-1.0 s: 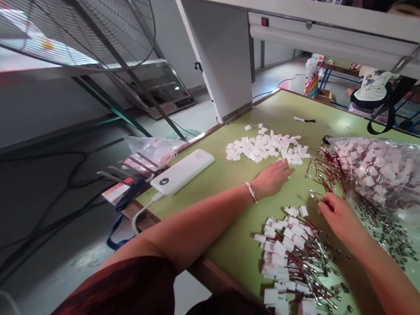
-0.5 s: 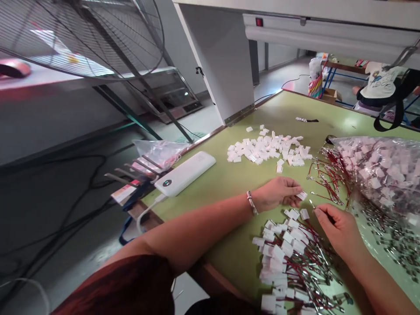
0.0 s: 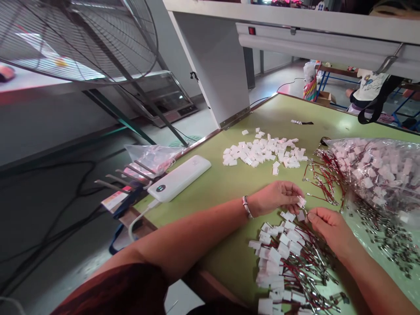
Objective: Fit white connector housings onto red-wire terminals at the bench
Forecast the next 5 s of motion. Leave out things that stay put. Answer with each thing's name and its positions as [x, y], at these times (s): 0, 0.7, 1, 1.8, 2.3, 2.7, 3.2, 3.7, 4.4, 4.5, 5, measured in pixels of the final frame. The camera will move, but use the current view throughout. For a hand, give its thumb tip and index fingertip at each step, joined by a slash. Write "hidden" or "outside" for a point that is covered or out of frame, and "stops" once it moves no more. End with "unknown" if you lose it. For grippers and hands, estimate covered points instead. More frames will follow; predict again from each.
white connector housing: [301, 202] [302, 213] [307, 206] [301, 211] [290, 219] [297, 223] hidden hidden hidden hidden hidden
red wire with metal terminals: [308, 216] [314, 219] [320, 213] [313, 218] [307, 230] hidden hidden hidden hidden hidden hidden
red wire with metal terminals: [319, 199] [319, 199] [319, 199] [319, 199] [319, 199] [319, 199] [336, 215] [327, 187] [337, 203] [341, 202] [320, 186]
left hand: [306, 202]/[302, 199] [293, 183]/[291, 182] [283, 173]/[281, 178] [290, 184]/[289, 188] [308, 231]/[311, 236] [301, 198]/[303, 202] [328, 217]/[328, 210] [320, 191]/[316, 193] [328, 198]/[326, 202] [337, 199]/[331, 204] [329, 179]/[332, 185]
right hand: [307, 213]/[312, 226] [303, 218]/[307, 232] [310, 213]/[311, 221] [307, 218]/[304, 227] [319, 202]/[317, 204] [345, 190]/[340, 192] [361, 204]/[357, 209] [353, 211]/[352, 213] [328, 214]/[324, 215] [327, 214]/[326, 216] [342, 209]/[340, 210]

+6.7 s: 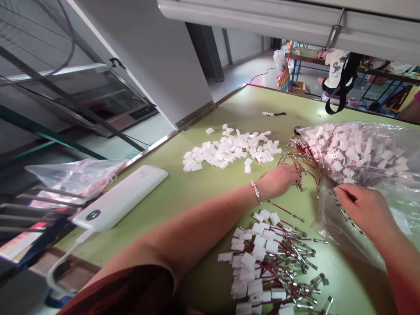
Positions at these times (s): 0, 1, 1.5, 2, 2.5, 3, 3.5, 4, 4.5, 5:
red wire with metal terminals: [297, 171] [307, 170] [299, 178] [304, 179] [306, 170] [303, 170] [304, 175] [307, 183] [306, 187] [294, 194]
left hand: [295, 181]/[297, 183] [302, 174]/[300, 180] [303, 185]/[299, 192] [309, 182]/[306, 191] [304, 170]/[304, 177] [305, 170]/[305, 178] [310, 178]/[305, 187] [312, 189]/[306, 196] [306, 190]/[301, 197] [300, 167]/[297, 176]
right hand: [335, 193]/[334, 199] [323, 194]/[319, 195] [309, 205]/[306, 207] [312, 197]/[309, 199] [318, 192]/[315, 193] [311, 199]/[304, 202] [325, 193]/[319, 189] [322, 190]/[317, 188] [318, 197]/[314, 199] [308, 203]/[304, 205]

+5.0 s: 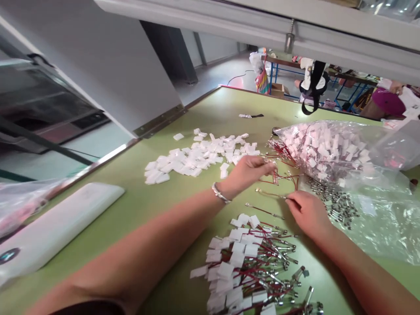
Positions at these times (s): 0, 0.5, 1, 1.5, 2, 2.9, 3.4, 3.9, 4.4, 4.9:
red wire with metal terminals: [271, 194] [267, 206] [267, 206] [267, 206] [267, 206] hidden hidden hidden hidden hidden
red wire with metal terminals: [274, 171] [272, 173] [278, 183] [280, 185] [279, 194] [271, 207] [271, 207] hidden hidden hidden
red wire with metal terminals: hidden hidden hidden hidden hidden [277, 179] [282, 188] [282, 193] [270, 207] hidden
left hand: [276, 167]/[274, 176] [281, 175]/[275, 183] [288, 188]/[282, 195] [288, 188]/[277, 197] [276, 187]/[279, 194] [284, 183]/[280, 191] [289, 193]/[281, 201] [280, 194]/[279, 199] [279, 181]/[275, 191] [289, 184]/[288, 186]
right hand: [287, 201]/[284, 204] [312, 185]/[312, 186] [297, 193]/[295, 193] [296, 196]/[291, 196] [288, 200]/[285, 205] [313, 186]/[314, 188] [293, 193]/[292, 198] [295, 188]/[294, 194] [295, 187]/[296, 189] [284, 191]/[286, 198]

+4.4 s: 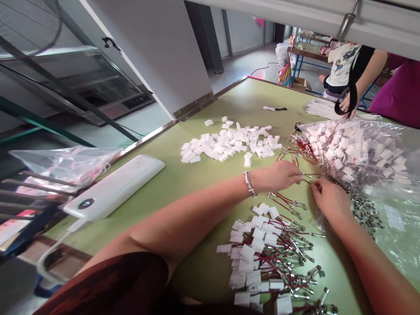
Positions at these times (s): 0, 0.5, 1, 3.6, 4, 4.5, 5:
left hand: [302, 177]/[296, 187] [314, 182]/[312, 184] [308, 175]/[308, 183] [297, 198]/[284, 202] [296, 181]/[287, 187] [311, 182]/[307, 193] [309, 177]/[310, 185]
right hand: [314, 185]/[315, 188] [306, 188]/[306, 196] [343, 207]/[346, 209] [321, 198]/[323, 206] [320, 192]/[314, 190] [313, 199]/[306, 193] [320, 196]/[308, 191]

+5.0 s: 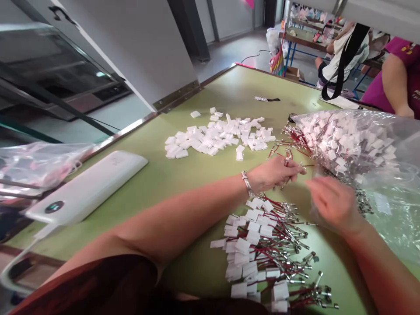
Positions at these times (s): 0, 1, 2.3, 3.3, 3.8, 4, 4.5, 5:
red wire with metal terminals: [289, 171] [302, 178] [283, 192] hidden hidden hidden hidden hidden
red wire with metal terminals: hidden hidden [298, 166] [300, 170] [293, 173] [294, 174] [301, 176] [302, 173]
left hand: [303, 169]/[304, 177] [305, 181]/[305, 185] [301, 174]/[293, 180] [304, 182]/[300, 186] [306, 160]/[305, 169] [303, 160]/[302, 168] [300, 160]/[312, 155] [305, 175]/[304, 182]
right hand: [314, 187]/[302, 183] [313, 184]/[308, 185] [325, 190]/[327, 192] [316, 182]/[311, 182] [297, 195]/[294, 196] [302, 190]/[298, 195] [307, 186]/[304, 194] [321, 175]/[317, 175]

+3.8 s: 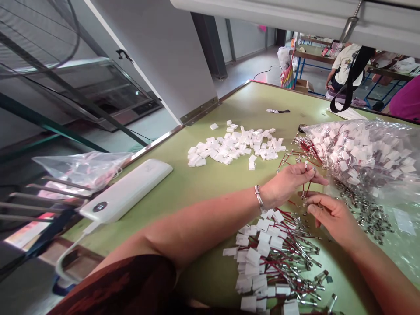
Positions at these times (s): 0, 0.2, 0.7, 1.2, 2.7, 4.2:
red wire with metal terminals: [304, 184] [305, 185] [312, 187] [313, 184] [299, 197] [314, 198]
left hand: [317, 171]/[316, 180] [314, 170]/[313, 179] [311, 171]/[323, 166] [317, 186]/[315, 193] [303, 197]/[291, 203] [313, 198]/[308, 205]
right hand: [308, 206]/[305, 207] [314, 202]/[309, 206] [318, 198]/[316, 206] [333, 187]/[329, 187] [347, 202]/[344, 201] [321, 203]/[320, 210]

